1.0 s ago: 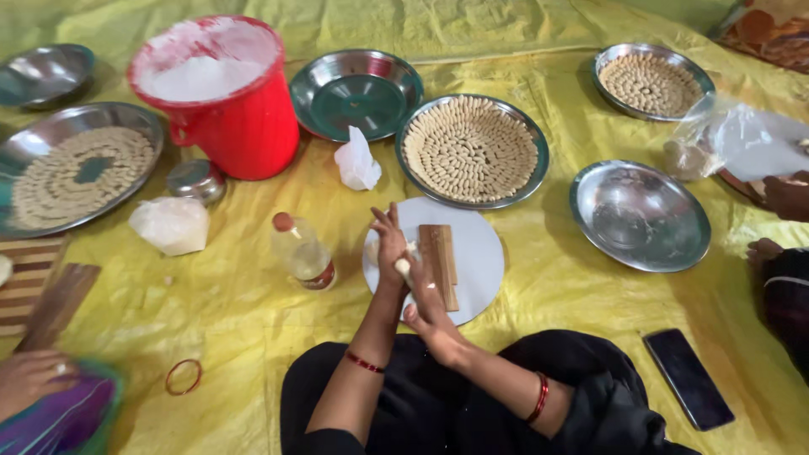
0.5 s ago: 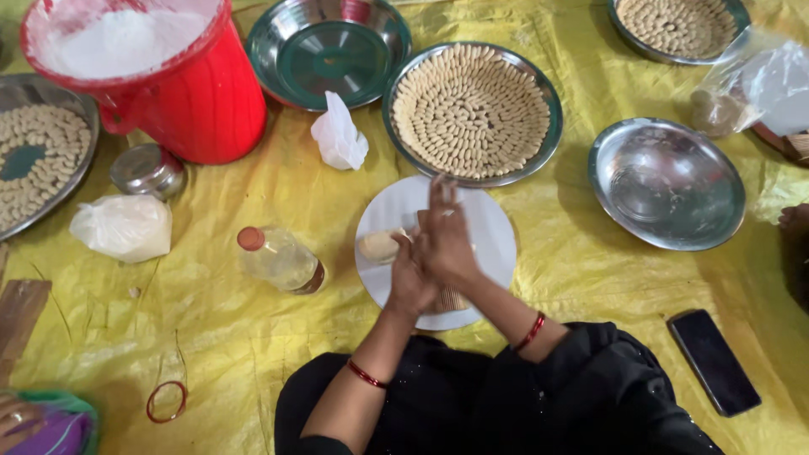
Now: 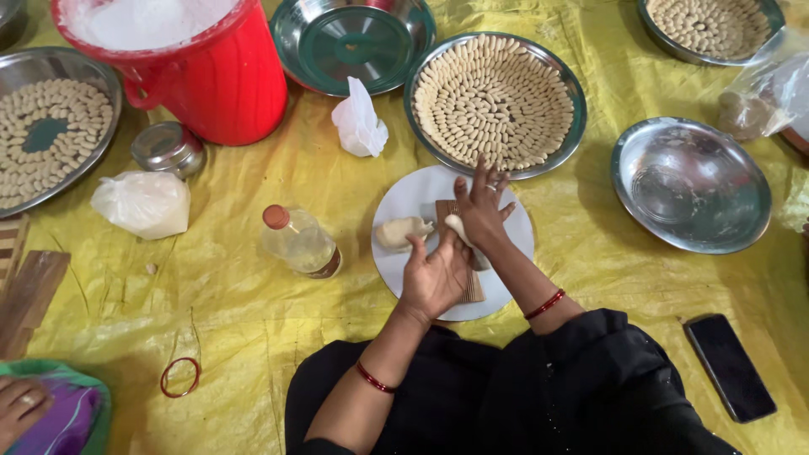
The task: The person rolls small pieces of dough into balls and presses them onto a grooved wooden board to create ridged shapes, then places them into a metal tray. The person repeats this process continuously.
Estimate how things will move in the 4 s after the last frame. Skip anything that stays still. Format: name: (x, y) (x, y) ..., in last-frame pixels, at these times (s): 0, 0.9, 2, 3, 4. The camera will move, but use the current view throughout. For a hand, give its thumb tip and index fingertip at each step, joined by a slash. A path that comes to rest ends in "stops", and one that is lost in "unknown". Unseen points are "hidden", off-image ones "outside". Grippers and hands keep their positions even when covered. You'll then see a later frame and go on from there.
rolled strip of dough: (456, 227) (466, 257) (413, 270) (405, 277) (409, 271)
left hand: (404, 225)/(463, 209) (395, 222)/(426, 202) (420, 222)/(427, 199) (439, 241)/(438, 256) (424, 226)/(424, 241)
right hand: (448, 187)/(477, 157) (412, 237)/(434, 190) (420, 247)/(423, 226) (446, 245)/(433, 238) (462, 229)/(460, 230)

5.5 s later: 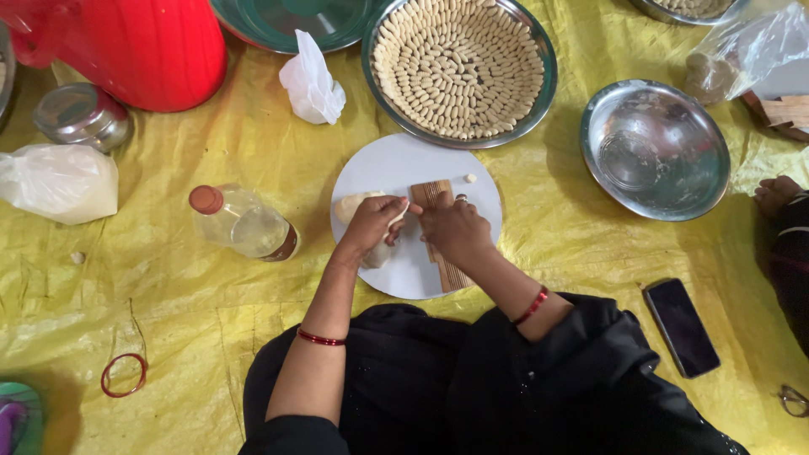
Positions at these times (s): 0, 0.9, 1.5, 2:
left hand: (406, 199)/(417, 210) (416, 203)/(419, 222) (416, 207)/(415, 226) (417, 217)/(412, 231)
right hand: (422, 239)/(430, 206) (421, 218)/(410, 200) (426, 216)/(421, 201) (434, 220)/(437, 219)

